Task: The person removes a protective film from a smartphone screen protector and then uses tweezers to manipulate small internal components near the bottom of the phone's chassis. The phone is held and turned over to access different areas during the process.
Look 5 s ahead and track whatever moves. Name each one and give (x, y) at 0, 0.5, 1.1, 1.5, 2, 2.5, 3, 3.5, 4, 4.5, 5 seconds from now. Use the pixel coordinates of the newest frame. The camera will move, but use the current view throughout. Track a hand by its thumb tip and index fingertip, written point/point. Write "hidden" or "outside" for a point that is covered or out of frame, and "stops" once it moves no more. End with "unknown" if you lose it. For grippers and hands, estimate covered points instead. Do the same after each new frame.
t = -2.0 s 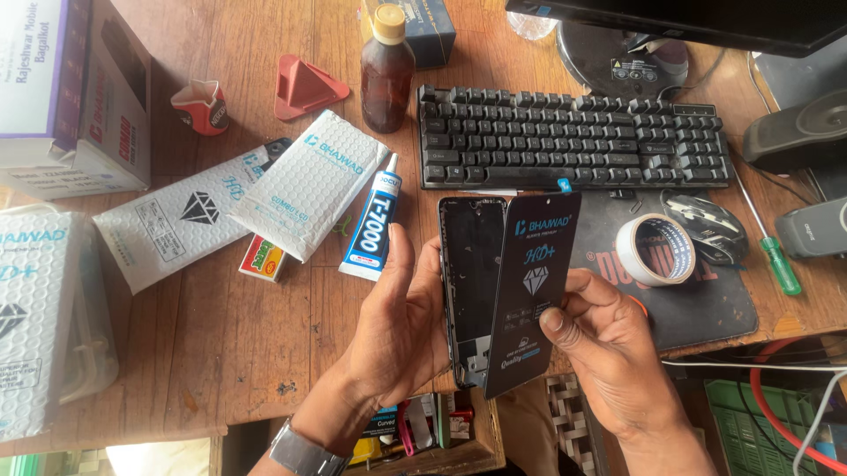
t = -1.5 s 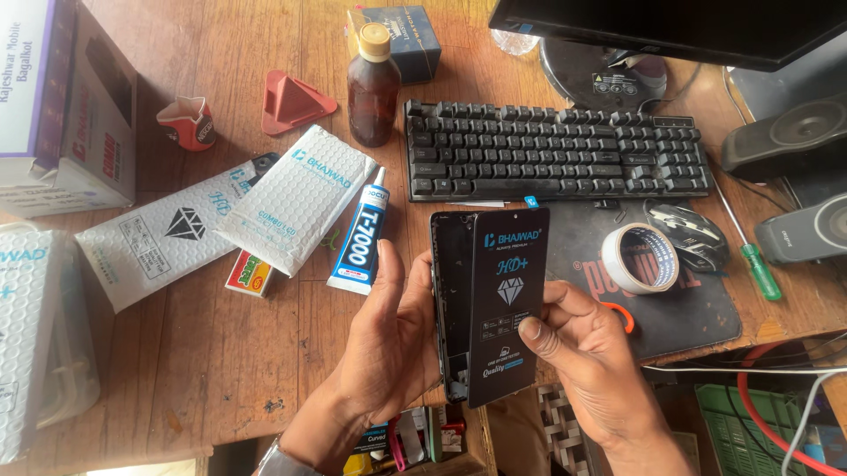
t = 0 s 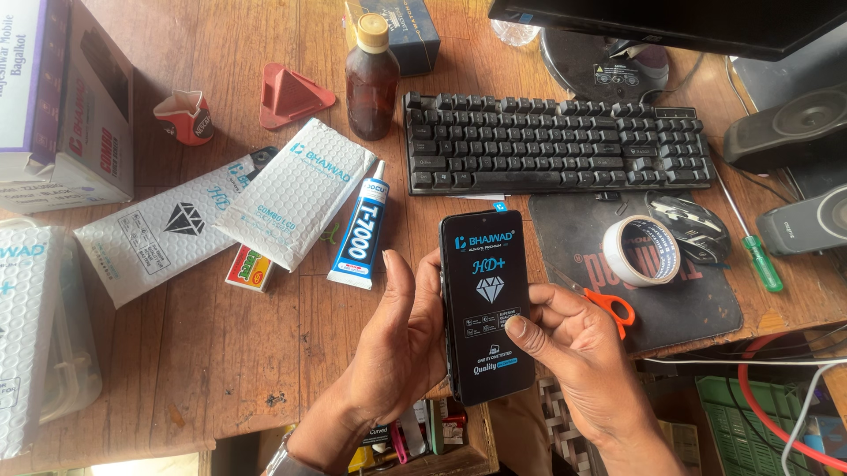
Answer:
opened smartphone with black replacement screen: (487, 307) (487, 309) (484, 308) (483, 309) (476, 306) (486, 323) (491, 321) (474, 298) (450, 268) (460, 265) (467, 265)
left hand: (384, 250)/(483, 249) (386, 254)/(484, 247) (384, 257)/(482, 256) (471, 298)/(475, 258) (478, 309)/(472, 259) (486, 334)/(487, 269) (484, 322)/(496, 273) (463, 287)/(470, 250) (439, 249)/(443, 228) (449, 265)/(437, 232) (444, 275)/(429, 240)
right hand: (511, 324)/(504, 306) (508, 326)/(500, 306) (501, 326)/(507, 281) (493, 329)/(510, 279) (495, 334)/(521, 270) (527, 276)/(535, 229) (545, 268)/(548, 242) (546, 239)/(524, 216) (496, 318)/(477, 320) (504, 311)/(491, 309) (519, 298)/(516, 305)

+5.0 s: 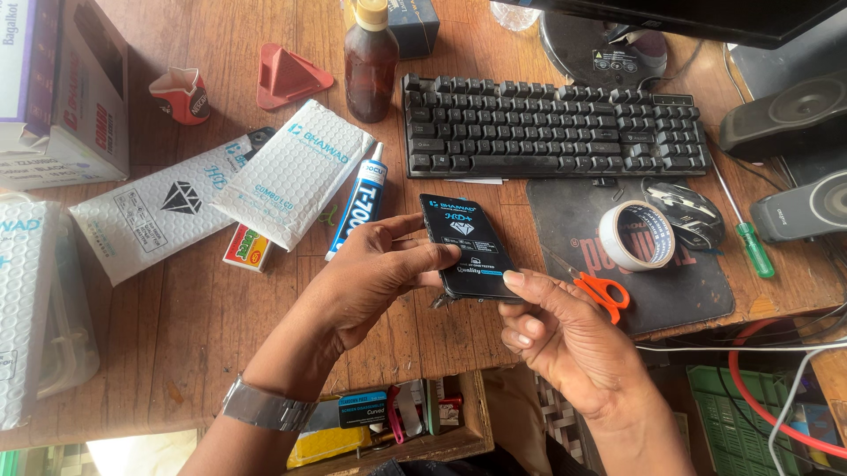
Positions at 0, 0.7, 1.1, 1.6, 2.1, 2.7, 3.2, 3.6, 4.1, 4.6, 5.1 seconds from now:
opened smartphone with black replacement screen: (470, 247) (464, 240) (458, 239) (465, 267) (465, 283) (476, 294) (473, 298) (475, 298) (474, 301) (474, 299) (471, 295)
left hand: (448, 255)/(432, 223) (439, 260)/(430, 205) (442, 258)/(429, 205) (451, 269)/(440, 235) (437, 237)/(442, 219) (451, 259)/(454, 232) (454, 235)/(454, 223) (452, 241)/(455, 227) (452, 244)/(455, 226) (455, 239)/(460, 223) (451, 237)/(459, 224)
right hand: (521, 280)/(518, 288) (536, 272)/(506, 281) (506, 315)/(488, 299) (508, 287)/(500, 256) (506, 277)/(499, 260) (515, 242)/(508, 225) (518, 245)/(508, 229) (517, 242)/(509, 221) (516, 240)/(508, 221) (518, 239)/(511, 222) (510, 237)/(505, 219)

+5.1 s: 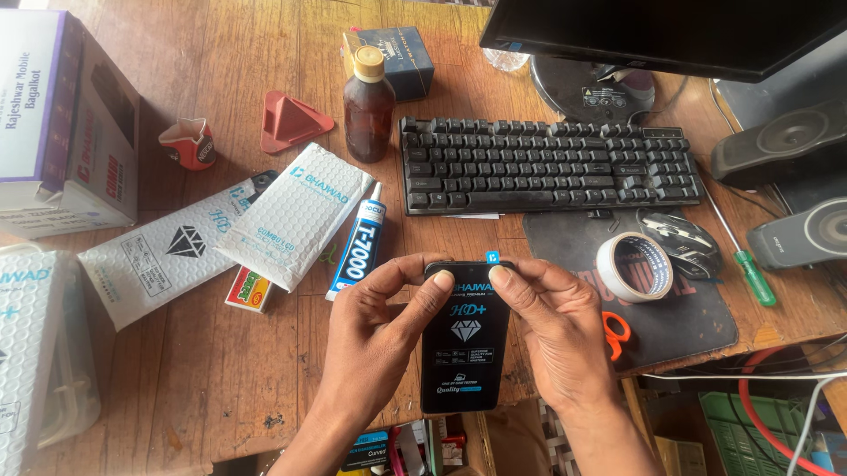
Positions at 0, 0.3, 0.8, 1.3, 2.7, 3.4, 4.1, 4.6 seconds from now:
opened smartphone with black replacement screen: (464, 338) (466, 340) (455, 325) (464, 296) (465, 269) (472, 264) (478, 274) (470, 301)
left hand: (443, 283)/(452, 268) (442, 281)/(451, 267) (427, 260)/(433, 244) (441, 267)/(419, 215) (450, 324)/(448, 283) (463, 346)/(456, 273) (469, 338)/(458, 298) (446, 297)/(445, 295)
right hand: (502, 280)/(497, 261) (504, 277)/(497, 258) (493, 321)/(484, 284) (496, 320)/(486, 306) (496, 307)/(482, 283) (507, 308)/(489, 293) (508, 322)/(493, 302) (492, 342)/(480, 326)

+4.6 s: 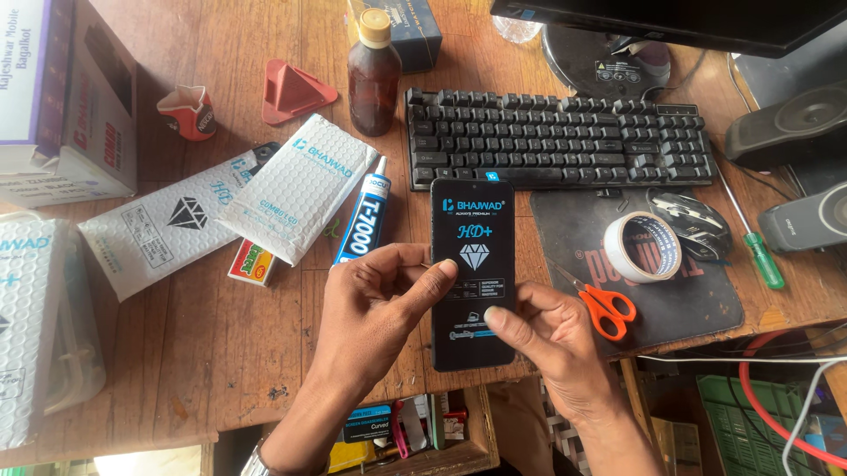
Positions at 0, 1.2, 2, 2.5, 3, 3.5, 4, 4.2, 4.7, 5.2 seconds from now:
opened smartphone with black replacement screen: (474, 274) (471, 303) (499, 338) (497, 334) (496, 332) (483, 284) (465, 257) (447, 258) (409, 256) (395, 249)
left hand: (450, 269)/(448, 268) (452, 267)/(455, 256) (486, 311)/(488, 293) (481, 306)/(487, 280) (477, 303)/(483, 280) (456, 260)/(461, 240) (466, 279)/(473, 245) (464, 286)/(473, 274) (413, 268)/(413, 234) (429, 310)/(390, 230)
right hand: (494, 315)/(482, 300) (495, 309)/(495, 300) (538, 271)/(540, 275) (541, 269)/(541, 272) (540, 265)/(537, 268) (497, 322)/(496, 309) (491, 291)/(503, 273) (457, 316)/(476, 284) (485, 337)/(522, 282) (468, 340)/(476, 306)

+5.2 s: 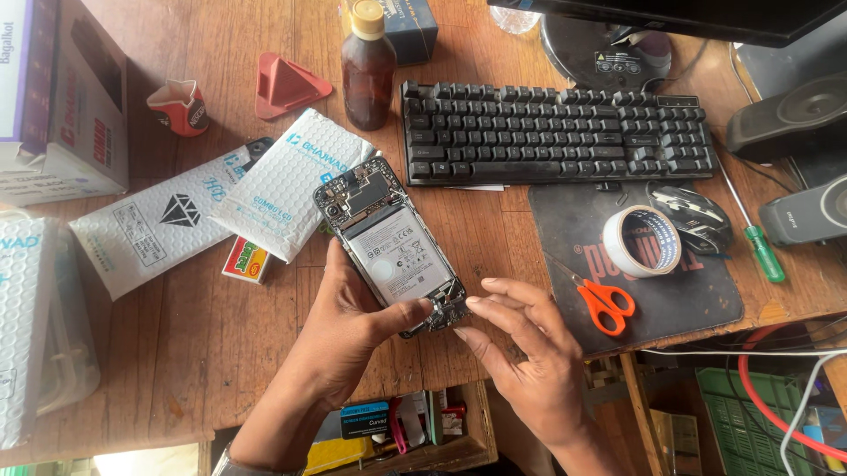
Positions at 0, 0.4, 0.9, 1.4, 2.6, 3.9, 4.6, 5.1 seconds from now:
left hand: (426, 309)/(386, 228) (425, 317)/(381, 229) (433, 307)/(377, 228) (431, 301)/(369, 217) (405, 296)/(367, 216) (401, 297)/(360, 208) (397, 297)/(367, 219) (397, 319)/(359, 221)
right hand: (466, 338)/(474, 304) (469, 327)/(470, 311) (481, 321)/(484, 306) (466, 335)/(468, 323) (432, 344)/(437, 330) (447, 335)/(441, 324) (452, 332)/(444, 318) (438, 330)/(441, 311)

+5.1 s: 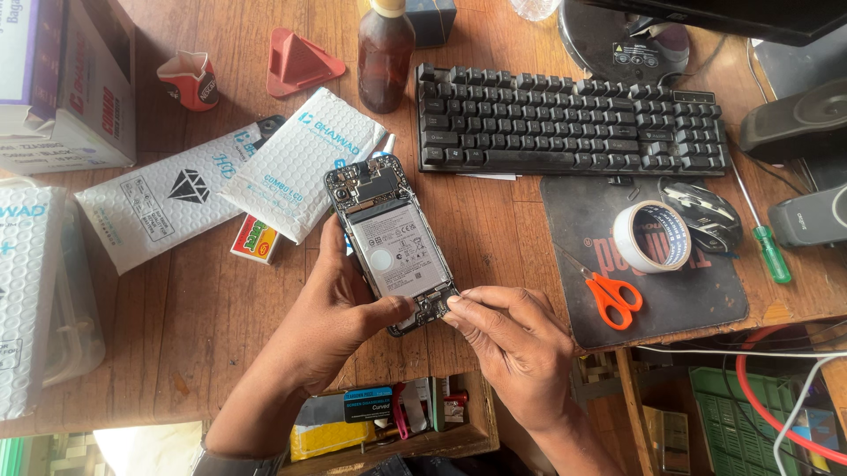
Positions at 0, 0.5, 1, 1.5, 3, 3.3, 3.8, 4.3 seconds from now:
left hand: (408, 307)/(371, 205) (405, 307)/(379, 212) (406, 310)/(378, 214) (407, 307)/(378, 215) (424, 324)/(386, 204) stops
right hand: (448, 321)/(452, 302) (458, 315)/(450, 299) (458, 315)/(449, 300) (460, 313)/(469, 297) (458, 320)/(449, 306) (455, 322)/(451, 312) (468, 296)/(474, 266) (462, 302)/(470, 269)

